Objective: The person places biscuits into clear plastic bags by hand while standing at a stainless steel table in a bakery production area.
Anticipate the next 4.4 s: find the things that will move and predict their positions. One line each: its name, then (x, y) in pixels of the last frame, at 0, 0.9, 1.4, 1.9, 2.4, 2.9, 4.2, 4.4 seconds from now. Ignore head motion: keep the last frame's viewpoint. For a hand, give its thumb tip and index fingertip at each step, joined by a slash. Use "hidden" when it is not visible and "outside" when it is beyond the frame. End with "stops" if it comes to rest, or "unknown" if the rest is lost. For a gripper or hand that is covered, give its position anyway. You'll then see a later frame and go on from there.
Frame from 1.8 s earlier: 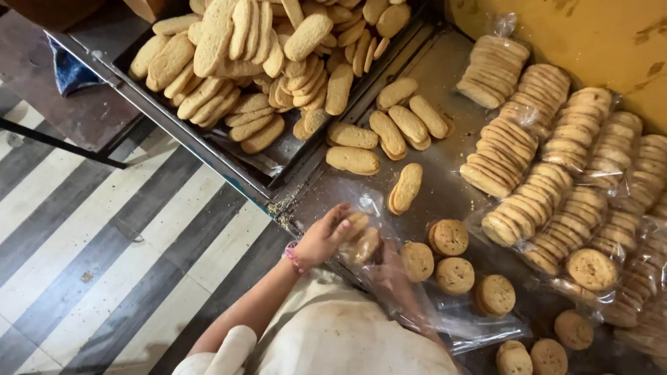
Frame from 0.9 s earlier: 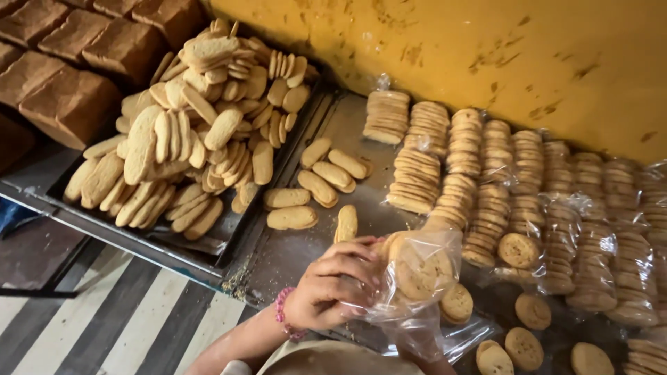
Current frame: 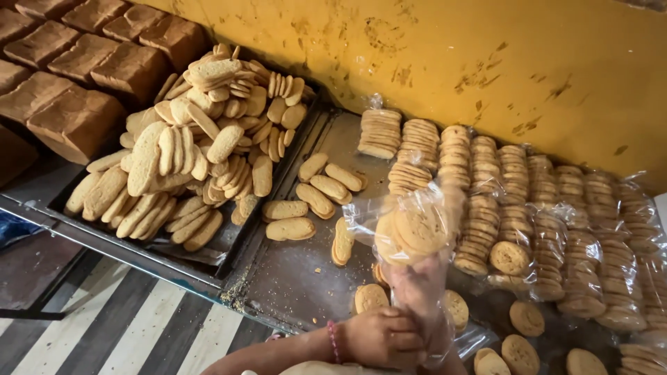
clear plastic bag of round biscuits: (412, 245) (361, 304) (351, 306) (344, 321) (330, 327) (305, 316) (338, 310) (341, 310)
stack of round biscuits: (413, 229) (334, 302) (331, 322) (327, 338) hidden hidden (324, 303) (323, 293)
left hand: (411, 352)/(421, 352) (396, 348)/(404, 339) (315, 285)/(330, 282) (318, 310)/(318, 285) (299, 315)/(312, 308) (279, 322)/(291, 305) (321, 350)/(301, 322) (319, 340)/(316, 327)
right hand: (406, 265)/(409, 228) (362, 348)/(349, 318) (326, 314)/(333, 303) (322, 322)/(327, 317) (340, 331)/(328, 308) (305, 342)/(300, 314) (365, 341)/(373, 324) (372, 340)/(380, 319)

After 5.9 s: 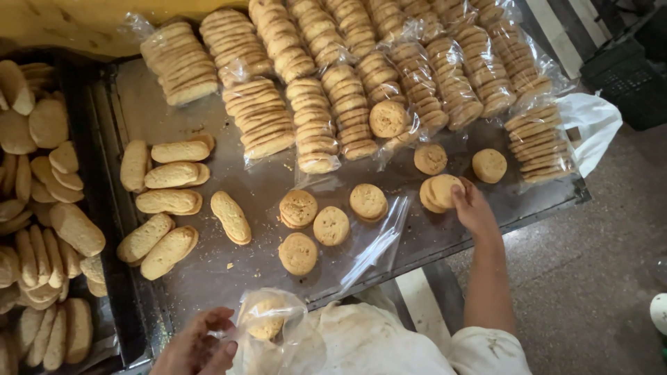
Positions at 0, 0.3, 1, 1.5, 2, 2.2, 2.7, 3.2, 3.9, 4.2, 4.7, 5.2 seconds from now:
clear plastic bag of round biscuits: (271, 325) (277, 318) (277, 317) (285, 327) (256, 355) (255, 338) (261, 333) (287, 308) (281, 336) (280, 337) (245, 350) (237, 354)
stack of round biscuits: (442, 192) (432, 193) (417, 190) (382, 282) (305, 315) (279, 322) (283, 310) (286, 302) (289, 341) (291, 333) (239, 339) (231, 347)
stack of round biscuits: hidden hidden (426, 176) (361, 248) (285, 288) (272, 284) hidden hidden hidden hidden hidden hidden
left hand: (236, 343)/(229, 310) (237, 340)/(238, 316) (239, 339)/(237, 313) (251, 330)/(245, 300) (245, 346)/(232, 309) (250, 349)/(234, 309) (252, 347)/(229, 301) (302, 339)/(263, 285) (278, 328)/(280, 287) (269, 345)/(277, 314) outside outside
right hand: (453, 186)/(461, 177) (429, 200)/(450, 177) (410, 199)/(426, 166) (366, 302)/(364, 203) (317, 347)/(268, 275) (283, 339)/(250, 291) (298, 323)/(249, 306) (287, 310)/(264, 285) (296, 351)/(268, 320) (294, 314)/(269, 321) (284, 314)/(266, 314) (293, 303)/(275, 304)

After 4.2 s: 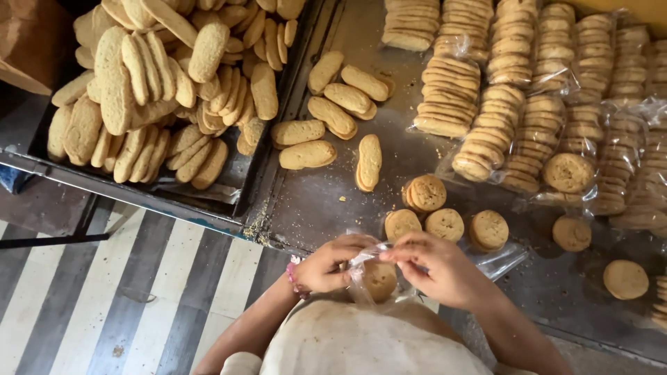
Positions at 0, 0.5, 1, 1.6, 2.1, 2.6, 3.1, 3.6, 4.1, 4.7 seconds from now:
clear plastic bag of round biscuits: (375, 277) (377, 265) (373, 264) (378, 246) (384, 287) (391, 285) (398, 282) (396, 272) stops
stack of round biscuits: (378, 280) (362, 253) (358, 254) (359, 244) (362, 272) (371, 271) (372, 255) (386, 259) (389, 258) (383, 261)
stack of round biscuits: (444, 226) (444, 226) (444, 226) (444, 226) (444, 226) (444, 226) (444, 226) (428, 219) (404, 225) (399, 235)
left hand: (361, 276)/(378, 258) (373, 357)/(395, 320) (344, 304)/(351, 296) (360, 288)/(366, 274) (315, 267)/(330, 236) (347, 253)/(360, 226) (394, 337)/(420, 313) (374, 346)/(386, 337) (381, 345)/(389, 335) (379, 341)/(383, 336)
right hand: (399, 268)/(382, 258) (412, 261)/(407, 250) (428, 258)/(426, 247) (391, 212)/(355, 209) (381, 237)/(350, 245) (407, 248)/(361, 234) (423, 262)/(379, 235) (426, 221)/(443, 201) (405, 226)/(417, 206) (394, 247)/(408, 216)

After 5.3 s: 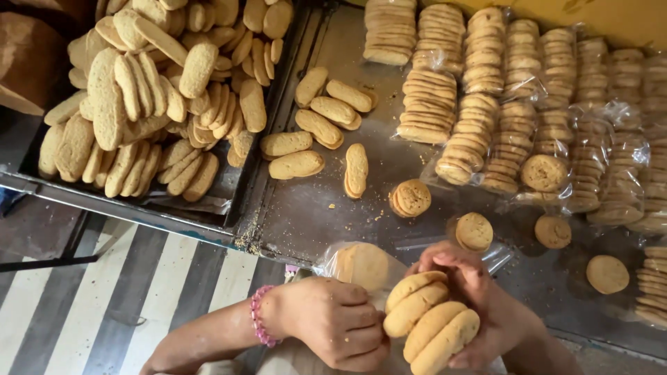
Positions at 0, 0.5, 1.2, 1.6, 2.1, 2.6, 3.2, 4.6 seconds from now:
clear plastic bag of round biscuits: (361, 271) (354, 262) (349, 253) (375, 289) (373, 300) (367, 294) (378, 296) (389, 252)
stack of round biscuits: (442, 337) (414, 308) (393, 296) (384, 290) (378, 306) (374, 300) (379, 300) hidden
stack of round biscuits: (415, 301) (410, 274) hidden hidden hidden hidden hidden hidden
left hand: (373, 338)/(377, 335) (371, 337)/(372, 332) (374, 360)/(369, 320) (355, 246)/(381, 247) (364, 333)/(379, 295) (360, 338)/(381, 294) (365, 337)/(385, 295) (365, 246)/(365, 221)
right hand: (453, 360)/(442, 259) (412, 324)/(437, 292) (390, 327)/(363, 287) (384, 299)/(368, 256) (400, 273)/(379, 259) (387, 294)/(368, 265) (410, 279)/(403, 243) (432, 230)/(418, 224)

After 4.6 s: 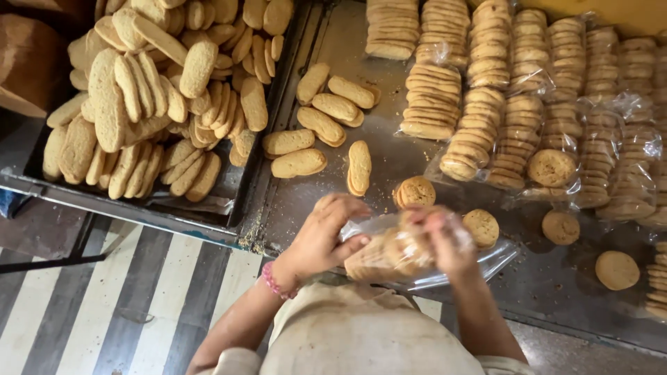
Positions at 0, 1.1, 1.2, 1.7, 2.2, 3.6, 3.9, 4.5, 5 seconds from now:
clear plastic bag of round biscuits: (394, 250) (427, 274) (431, 277) (475, 309) outside (663, 298) (661, 282) (662, 276) outside
stack of round biscuits: (561, 226) (561, 226) (561, 226) (561, 226) (612, 253) (521, 218) stops
left hand: (369, 245)/(369, 220) (422, 301)/(431, 254) (438, 305)/(447, 255) (498, 299)/(505, 279) (643, 329)/outside (624, 358)/(664, 371) (639, 343)/(666, 352) (654, 349)/outside outside
right hand: (436, 226)/(422, 221) (485, 275)/(464, 265) (486, 278)/(466, 266) (556, 309)/(532, 302) outside outside outside outside outside

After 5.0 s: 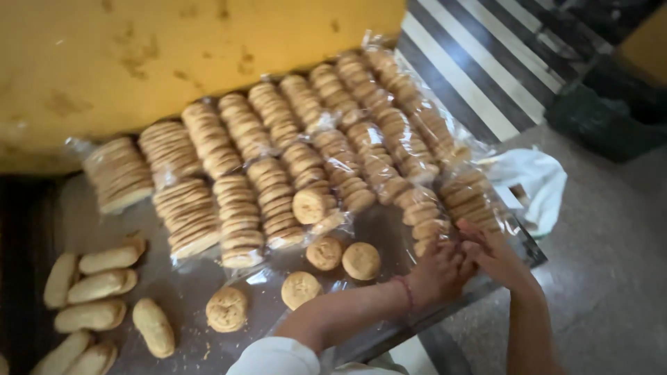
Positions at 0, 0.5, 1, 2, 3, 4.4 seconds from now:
clear plastic bag of round biscuits: (425, 224) (429, 228) (421, 235) (362, 273) stops
stack of round biscuits: (227, 309) (227, 309) (227, 309) (253, 298) (284, 358) (336, 299)
stack of round biscuits: (361, 260) (361, 260) (361, 260) (341, 280) (260, 365) (311, 315)
empty clear plastic bag: hidden hidden hidden (260, 351) (249, 341) outside
left hand: (467, 277)/(477, 255) (445, 294)/(463, 264) (419, 285)/(436, 257) (217, 318)/(203, 294) (217, 346)/(241, 339) outside
right hand: (466, 246)/(462, 224) (479, 291)/(489, 270) (470, 308)/(479, 293) (345, 281)/(364, 256) (268, 360)/(272, 330) (325, 303)/(316, 295)

